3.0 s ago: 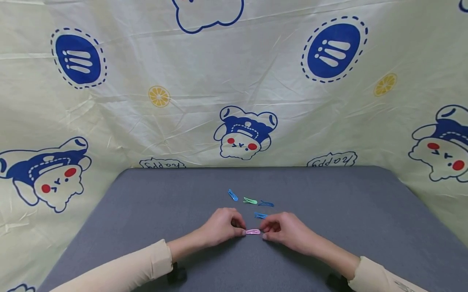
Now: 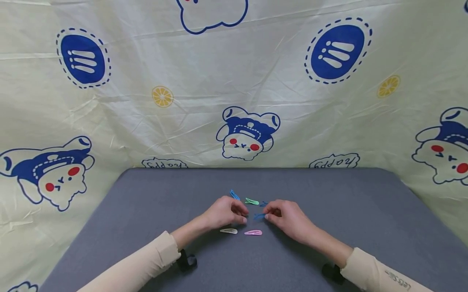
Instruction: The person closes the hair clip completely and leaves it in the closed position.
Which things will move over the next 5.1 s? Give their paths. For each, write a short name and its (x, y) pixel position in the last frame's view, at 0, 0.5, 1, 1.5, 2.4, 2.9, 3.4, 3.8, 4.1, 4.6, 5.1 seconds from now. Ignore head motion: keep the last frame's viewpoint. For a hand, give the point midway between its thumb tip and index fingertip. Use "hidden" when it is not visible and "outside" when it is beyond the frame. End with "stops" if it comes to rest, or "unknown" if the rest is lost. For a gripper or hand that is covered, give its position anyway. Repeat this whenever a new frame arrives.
blue snap hair clip: (260, 217) (258, 215) (257, 215) (256, 216) (257, 233) (258, 238) (256, 241) (256, 239) (254, 238) (252, 240) (253, 244)
left hand: (255, 216) (252, 211) (250, 211) (248, 216) (249, 231) (253, 238) (260, 241) (260, 241) (258, 240) stops
right hand: (272, 214) (270, 214) (269, 216) (270, 217) (272, 232) (272, 236) (269, 239) (267, 238) (267, 238) (265, 241) (265, 243)

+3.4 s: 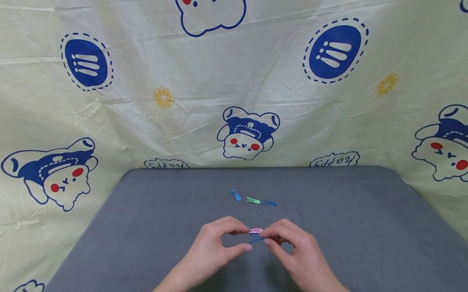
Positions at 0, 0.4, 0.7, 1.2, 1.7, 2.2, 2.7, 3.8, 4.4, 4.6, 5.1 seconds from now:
blue snap hair clip: (257, 238) (256, 236) (255, 235) (252, 237) (253, 241) (254, 243) (255, 241) (269, 228) (276, 223) stops
left hand: (260, 238) (260, 238) (258, 237) (257, 237) (257, 240) (257, 242) (260, 242) (269, 229) (276, 224) stops
right hand: (269, 237) (267, 236) (267, 235) (265, 238) (265, 240) (266, 239) (269, 233) (278, 229) (286, 223) stops

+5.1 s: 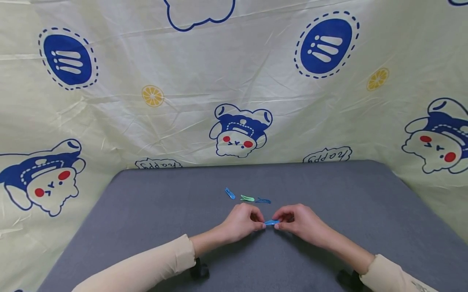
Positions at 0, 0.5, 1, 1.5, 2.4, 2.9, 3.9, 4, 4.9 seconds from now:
left hand: (272, 224) (273, 226) (272, 226) (272, 226) (266, 213) (265, 205) (263, 202) (263, 202) (258, 203)
right hand: (281, 222) (281, 224) (281, 225) (282, 225) (279, 212) (278, 200) stops

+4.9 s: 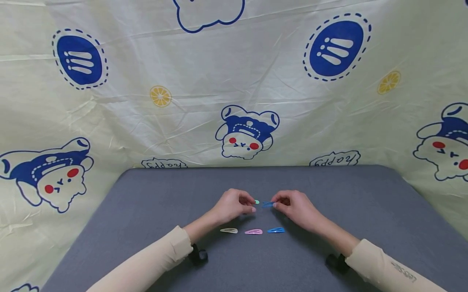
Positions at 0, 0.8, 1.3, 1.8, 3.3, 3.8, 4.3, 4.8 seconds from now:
blue snap hair clip: (268, 204) (268, 207) (266, 214) (269, 228) (257, 238) (255, 239) stops
left hand: (263, 206) (258, 208) (254, 217) (252, 229) (260, 239) (259, 239) (256, 240) (256, 242)
right hand: (280, 203) (280, 207) (280, 213) (282, 227) (271, 237) (268, 239) stops

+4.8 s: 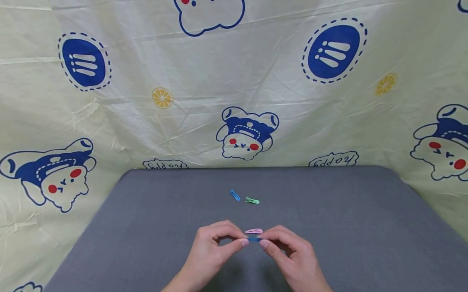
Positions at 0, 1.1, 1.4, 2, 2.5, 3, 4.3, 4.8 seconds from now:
blue snap hair clip: (254, 238) (255, 239) (255, 238) (252, 233) (248, 224) (238, 231) (229, 240) (229, 241)
left hand: (257, 239) (258, 239) (257, 237) (255, 233) (249, 225) (239, 231) (230, 240) (230, 240)
right hand: (266, 237) (266, 233) (265, 235) (262, 233) (257, 225) (249, 232) (243, 240) (243, 241)

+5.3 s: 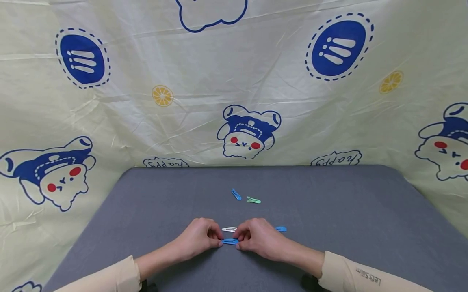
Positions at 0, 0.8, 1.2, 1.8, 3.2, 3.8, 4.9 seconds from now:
left hand: (232, 240) (237, 218) (239, 209) (247, 206) (253, 201) stops
right hand: (243, 242) (249, 229) (257, 219) (266, 206) (265, 200) stops

